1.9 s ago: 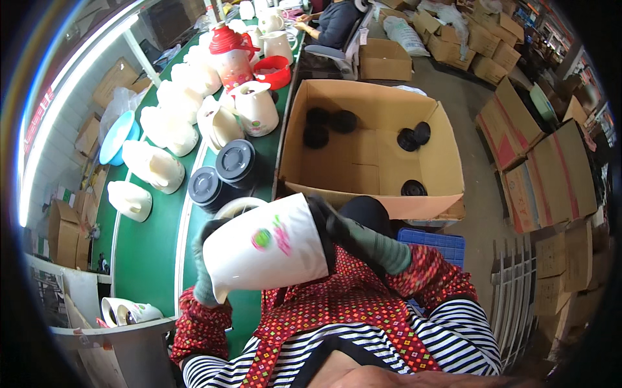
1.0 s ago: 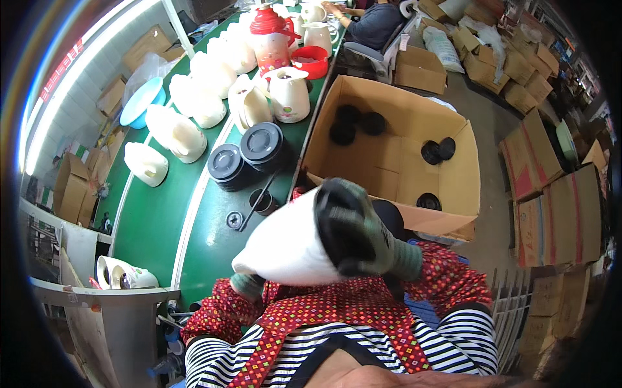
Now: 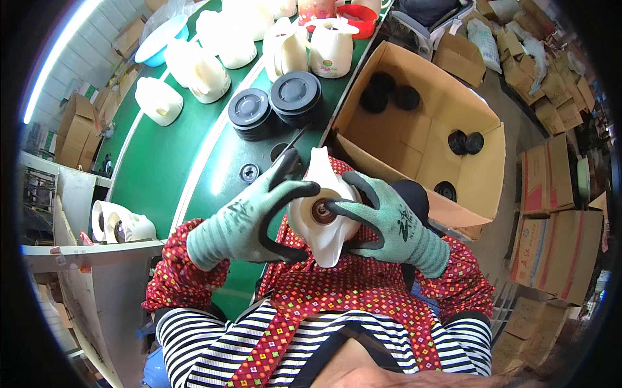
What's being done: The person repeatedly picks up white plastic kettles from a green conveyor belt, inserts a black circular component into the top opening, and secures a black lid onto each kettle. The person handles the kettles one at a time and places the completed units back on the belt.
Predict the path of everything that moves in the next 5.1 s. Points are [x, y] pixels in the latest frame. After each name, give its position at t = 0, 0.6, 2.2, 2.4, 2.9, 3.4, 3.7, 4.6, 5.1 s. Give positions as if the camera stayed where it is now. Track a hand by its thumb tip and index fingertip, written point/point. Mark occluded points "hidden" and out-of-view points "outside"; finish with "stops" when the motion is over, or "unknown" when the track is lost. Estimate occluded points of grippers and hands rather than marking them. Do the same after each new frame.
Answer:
white plastic kettle: [324, 209] [326, 209] [386, 194] [400, 184] [400, 184] [400, 184] [400, 184] [372, 174] [186, 123]
black round lid: hidden hidden [381, 172] [392, 165] [392, 165] [392, 165] [392, 165] hidden hidden
metal socket wrench with crossbar: [284, 153] [284, 153] [316, 150] [367, 146] [393, 168] [374, 173] [376, 171] [281, 177] [274, 179]
left hand: [293, 251]/[317, 185] [304, 250]/[328, 217] [300, 171]/[305, 143] [350, 158]/[356, 130] [398, 161]/[411, 134] [367, 138]/[366, 135] [378, 148]/[388, 136] [292, 207]/[278, 164] [185, 149]/[188, 146]
right hand: [354, 248]/[330, 202] [336, 253]/[326, 218] [385, 170]/[379, 145] [372, 136]/[369, 118] [392, 157]/[384, 151] [396, 180]/[397, 146] [383, 199]/[397, 159] [425, 140]/[413, 145] [312, 172]/[307, 161]

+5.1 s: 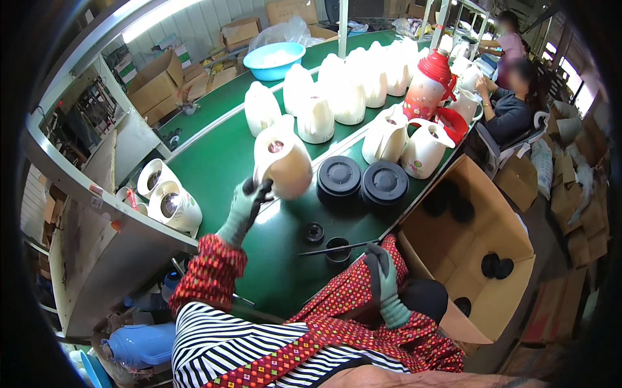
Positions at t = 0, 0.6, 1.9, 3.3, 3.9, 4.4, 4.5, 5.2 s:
white plastic kettle: [283, 161] [290, 137] stops
white plastic kettle: [176, 207] [176, 207] [366, 261] [351, 272] [381, 270] [372, 285] [370, 286] [329, 316]
black round lid: [385, 181] [385, 181] [385, 181] [403, 274] [446, 278] [427, 293] [425, 294] [405, 351]
left hand: [269, 181]/[271, 179] [236, 176]/[200, 164] [311, 258]/[317, 239] [340, 267]/[350, 251] [339, 241]/[340, 221] [335, 253]/[337, 240] [335, 254]/[337, 241] [336, 300]/[344, 294]
right hand: [371, 258]/[371, 246] [366, 272]/[364, 259] [419, 268]/[401, 249] [390, 301]/[410, 246] [460, 265]/[434, 239] [429, 282]/[427, 258] [427, 284]/[427, 260] [420, 345]/[426, 321]

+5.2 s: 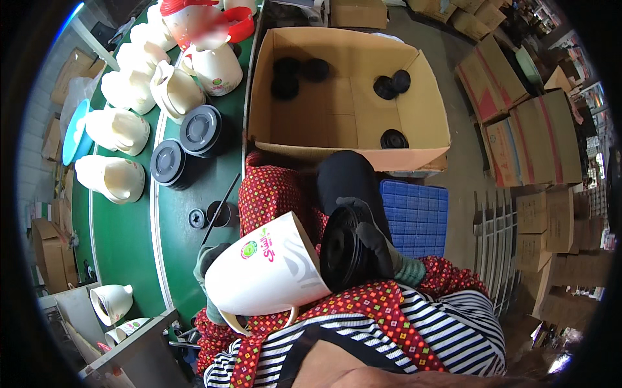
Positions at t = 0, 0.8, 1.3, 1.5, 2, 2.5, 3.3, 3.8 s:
white plastic kettle: [264, 272] [250, 241] [247, 220] [255, 219] [272, 224] [250, 234] [254, 222] [260, 214]
black round lid: [342, 248] [293, 214] [305, 191] [313, 184] [328, 187] [297, 215] hidden hidden
left hand: [247, 259]/[249, 247] [248, 230]/[251, 215] [204, 222]/[207, 204] [224, 225]/[219, 201] [227, 232]/[221, 203] [245, 214]/[257, 203] [230, 210]/[220, 185] [265, 262]/[262, 213]
right hand: [352, 229]/[341, 198] [300, 240]/[278, 165] [297, 172]/[276, 159] [306, 202]/[290, 157] [313, 174]/[290, 159] [313, 265]/[262, 200] [286, 192]/[273, 160] [297, 247]/[264, 202]

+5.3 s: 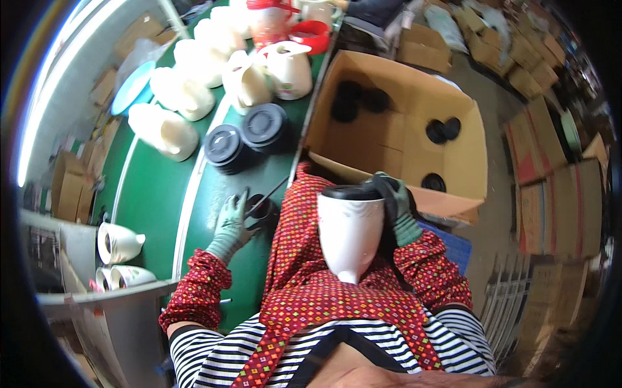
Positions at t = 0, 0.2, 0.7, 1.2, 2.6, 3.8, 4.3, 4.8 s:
white plastic kettle: [350, 233] [347, 246] [357, 227] [357, 227] [357, 227] [180, 205] [137, 160] [141, 154]
black round lid: [351, 192] [347, 207] [364, 202] [364, 202] [364, 202] hidden hidden hidden
metal socket wrench with crossbar: [259, 209] [261, 212] [337, 191] [358, 197] [339, 206] [250, 215] stops
left hand: [258, 227]/[247, 188] [256, 228]/[255, 199] [310, 204]/[327, 165] [442, 221]/[437, 199] [331, 178]/[338, 168] [186, 247]/[185, 236] [141, 168]/[143, 171] [127, 227]/[112, 239]
right hand: [372, 179]/[370, 186] [364, 205]/[363, 205] [344, 168]/[336, 148] [333, 187]/[329, 191] [360, 212]/[365, 170] [267, 182]/[258, 190] [279, 229]/[269, 212] [278, 228]/[268, 214]

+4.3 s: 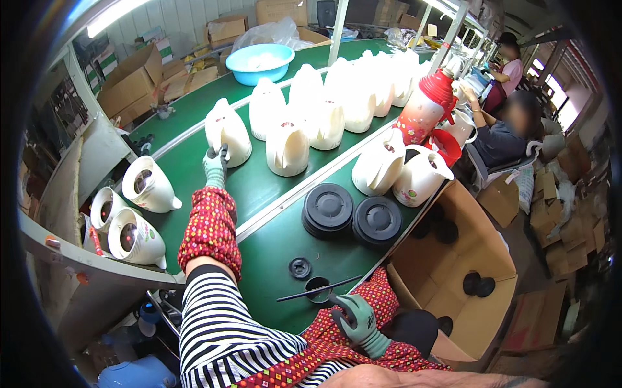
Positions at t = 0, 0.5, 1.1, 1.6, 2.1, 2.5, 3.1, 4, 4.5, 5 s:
white plastic kettle: [227, 134] [242, 130] stops
white plastic kettle: [150, 186] [148, 182] [304, 271] [389, 322] [309, 279] [297, 276] [372, 333] [397, 355] [404, 354] [391, 361]
black round lid: [377, 218] [377, 218] [377, 218] [377, 218] [382, 219] [376, 214] [418, 337] [421, 349] [426, 351] [435, 366]
left hand: [223, 143]/[222, 146] [167, 181]/[142, 176] [276, 287]/[276, 272] [331, 309]/[336, 273] [309, 291]/[315, 271] [302, 290]/[306, 270] [356, 321]/[364, 296] [359, 311]/[374, 280] [376, 317]/[389, 285] [373, 333]/[396, 317]
right hand: [333, 315]/[335, 297] [333, 314]/[334, 298] [352, 262]/[353, 237] [426, 335]/[415, 316] [357, 245]/[374, 213] [363, 231]/[376, 198] [404, 358]/[429, 306] [428, 325]/[410, 306] [427, 340]/[417, 318] outside/[426, 358]

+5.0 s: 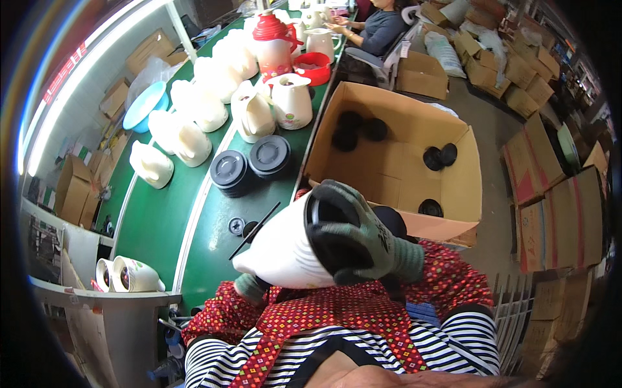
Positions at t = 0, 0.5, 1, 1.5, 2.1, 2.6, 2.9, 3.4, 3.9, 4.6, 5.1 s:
white plastic kettle: [284, 247] [305, 235] [302, 240] [312, 242] [309, 234] [355, 221] [339, 262] [339, 238] stops
black round lid: [335, 233] [359, 240] hidden hidden hidden hidden [334, 219] [338, 208] stops
metal socket wrench with crossbar: [253, 232] [253, 232] [253, 232] [253, 232] [253, 232] [253, 232] [257, 234] [304, 199] [347, 196] [341, 208] [337, 215]
left hand: [288, 238]/[307, 214] [272, 218]/[274, 199] [280, 266]/[288, 211] [303, 281]/[316, 248] [302, 269]/[310, 236] [289, 270]/[272, 226] [253, 253]/[248, 221] [286, 226]/[292, 193] [407, 232]/[419, 212] [376, 232]/[378, 182] [330, 197]/[340, 188]
right hand: [335, 277]/[316, 228] [337, 220]/[325, 208] [330, 276]/[308, 233] [330, 278]/[319, 252] [343, 255]/[344, 205] [385, 193]/[386, 194] [330, 228]/[347, 217] [340, 206]/[332, 175] [339, 198]/[331, 205] [342, 207]/[335, 199] [347, 238]/[350, 198]

